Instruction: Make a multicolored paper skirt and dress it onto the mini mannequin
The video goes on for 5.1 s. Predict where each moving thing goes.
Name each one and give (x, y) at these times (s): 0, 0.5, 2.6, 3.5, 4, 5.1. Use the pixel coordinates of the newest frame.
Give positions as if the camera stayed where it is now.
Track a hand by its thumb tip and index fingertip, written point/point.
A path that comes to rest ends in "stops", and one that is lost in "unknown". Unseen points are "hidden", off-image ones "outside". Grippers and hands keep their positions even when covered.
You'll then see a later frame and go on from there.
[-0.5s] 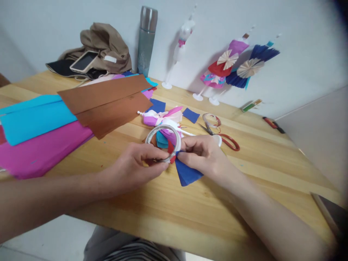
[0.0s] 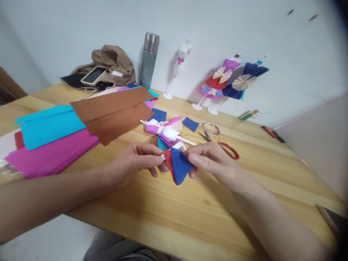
roll of white tape: (175, 149) (172, 154) (164, 183) stops
blue fan-shaped paper piece: (180, 165) (177, 173) (147, 217) stops
red fan-shaped paper piece: (169, 162) (169, 171) (133, 206) (133, 212) stops
brown fan-shaped paper piece: (154, 141) (154, 141) (154, 141) (154, 141) (154, 141) (161, 131)
left hand: (166, 161)/(169, 165) (167, 164)/(167, 169) (151, 189)/(156, 188) (150, 183)/(157, 183) (148, 141)/(152, 145) (153, 131)/(159, 126)
right hand: (181, 158)/(193, 176) (183, 162)/(167, 158) (172, 151)/(168, 153) (178, 124)/(172, 125) (164, 144)/(161, 146) (164, 137)/(167, 141)

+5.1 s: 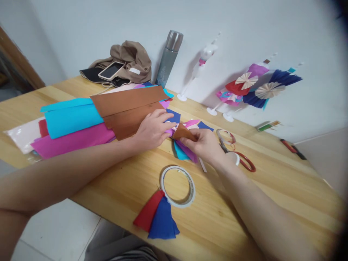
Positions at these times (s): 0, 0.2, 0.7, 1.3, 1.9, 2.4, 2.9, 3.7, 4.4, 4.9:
brown fan-shaped paper piece: (184, 133) (185, 132) (186, 131) (197, 125) (200, 123) (192, 128) (193, 155) (193, 150) (187, 150) (189, 149)
left hand: (169, 132)/(175, 127) (170, 133)/(174, 131) (171, 131)/(174, 131) (172, 131)/(174, 132) (170, 129)/(179, 126) (181, 132)/(173, 138) (177, 148)/(176, 151) (183, 139)/(178, 145) (181, 145)/(174, 151) (187, 147)/(187, 145)
right hand: (180, 139)/(183, 143) (182, 138)/(184, 142) (184, 137)/(190, 141) (191, 131)/(195, 137) (194, 129)/(198, 134) (186, 135)/(187, 138) (183, 146)/(186, 153) (185, 140)/(189, 141) (183, 142)/(181, 135) (185, 139)/(187, 141)

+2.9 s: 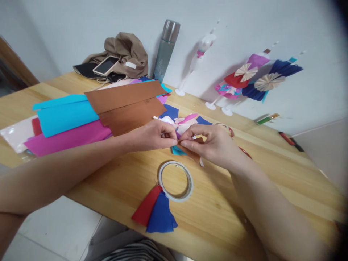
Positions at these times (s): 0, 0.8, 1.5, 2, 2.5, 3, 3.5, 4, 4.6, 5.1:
brown fan-shaped paper piece: (190, 149) (190, 145) (184, 145) (185, 144) (181, 141) (178, 142) (187, 154) (212, 156) (262, 135) (252, 133)
scissors with yellow and red handles: (235, 149) (235, 149) (235, 149) (235, 149) (235, 149) (235, 149) (229, 152) (286, 145) (279, 130) (270, 145)
left hand: (174, 143)/(173, 147) (180, 134)/(174, 140) (178, 140)/(171, 146) (183, 142)/(183, 140) (179, 141)/(168, 146) (180, 138)/(167, 146) (189, 147)/(179, 155) (214, 148)/(196, 153) (258, 129)/(232, 129) (246, 128)/(230, 130)
right hand: (179, 141)/(183, 148) (182, 135)/(186, 136) (179, 137)/(178, 130) (181, 134)/(183, 136) (180, 138)/(187, 139) (195, 125)/(196, 125) (233, 159)/(227, 146) (278, 152)/(276, 141) (286, 136)/(243, 125) (278, 153)/(231, 145)

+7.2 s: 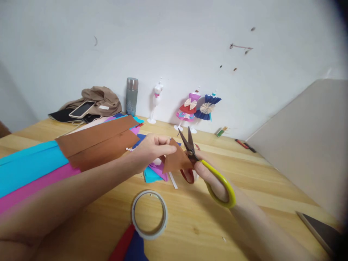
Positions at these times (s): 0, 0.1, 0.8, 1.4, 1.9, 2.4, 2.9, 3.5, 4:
roll of white tape: (150, 215) (150, 215) (150, 215) (150, 215) (150, 215) (150, 215) (150, 214) (164, 174) (162, 173)
blue fan-shaped paper piece: (136, 249) (136, 249) (136, 249) (136, 249) (136, 249) (136, 249) outside (168, 206) (160, 204)
red fan-shaped paper piece: (121, 244) (121, 244) (121, 244) (121, 244) (121, 244) (121, 244) (117, 260) (154, 208) (149, 206)
brown fan-shaped paper piece: (176, 157) (177, 155) (183, 158) (175, 154) (179, 156) (182, 167) (189, 172) (194, 202) (179, 200)
scissors with yellow and red handles: (195, 159) (199, 154) (216, 149) (222, 158) (196, 179) stops
left hand: (178, 151)/(170, 156) (178, 148)/(172, 154) (183, 146)/(183, 161) (182, 155)/(177, 157) (180, 156)/(181, 158) (183, 161)/(174, 170) (132, 213)/(132, 228) (156, 198)/(150, 194) (157, 201)/(150, 195)
right hand: (194, 163)/(186, 168) (193, 161)/(185, 157) (191, 157)/(193, 147) (213, 164)/(218, 161) (208, 157)/(206, 153) (184, 159)/(188, 163) (189, 168)/(191, 165) (189, 188)/(197, 192) (174, 188)/(183, 194)

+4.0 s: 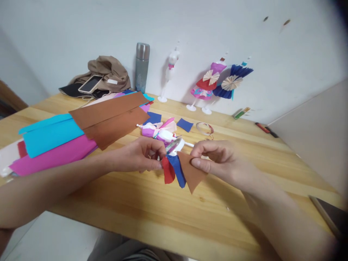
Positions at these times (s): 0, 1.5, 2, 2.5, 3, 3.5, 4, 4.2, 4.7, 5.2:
roll of white tape: (174, 146) (171, 151) (166, 158) (166, 159) stops
blue fan-shaped paper piece: (178, 170) (175, 170) (166, 177) (160, 175) (158, 177) (158, 177) stops
red fan-shaped paper piece: (167, 170) (166, 173) (156, 182) (150, 177) (150, 178) (149, 180) stops
brown fan-shaped paper piece: (191, 171) (196, 170) (189, 177) (179, 179) (178, 186) (177, 185) (176, 184) (176, 186) stops
left hand: (169, 170)/(162, 165) (166, 174)/(160, 167) (163, 180)/(161, 175) (159, 176)/(160, 175) (161, 177)/(160, 177) (157, 177)/(159, 178) stops
right hand: (188, 160)/(196, 167) (183, 156)/(184, 152) (180, 167)/(185, 166) (176, 168)/(177, 174) (171, 170)/(175, 181) (171, 170)/(175, 183) (173, 172)/(176, 184) (174, 172)/(173, 181) (172, 172)/(172, 169) (171, 172)/(172, 170)

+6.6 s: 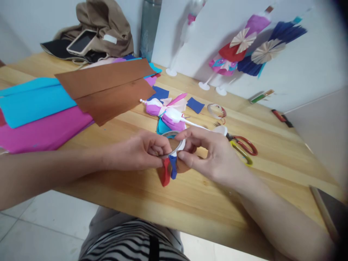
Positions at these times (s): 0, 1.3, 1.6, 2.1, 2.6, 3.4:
blue fan-shaped paper piece: (173, 166) (174, 158) (175, 161) (174, 163) (174, 163) (167, 161)
red fan-shaped paper piece: (166, 172) (167, 165) (167, 168) (167, 168) (166, 169) (159, 170)
brown fan-shaped paper piece: (183, 164) (186, 159) (190, 163) (192, 162) (185, 163) (179, 157)
left hand: (173, 167)/(168, 168) (174, 160)/(169, 154) (175, 162)/(170, 158) (173, 164)/(171, 160) (174, 165)/(170, 163) (161, 155)/(164, 153)
right hand: (178, 154)/(177, 145) (179, 147)/(176, 130) (179, 147)/(176, 136) (183, 149)/(175, 137) (177, 148)/(174, 145) (182, 146)/(178, 143)

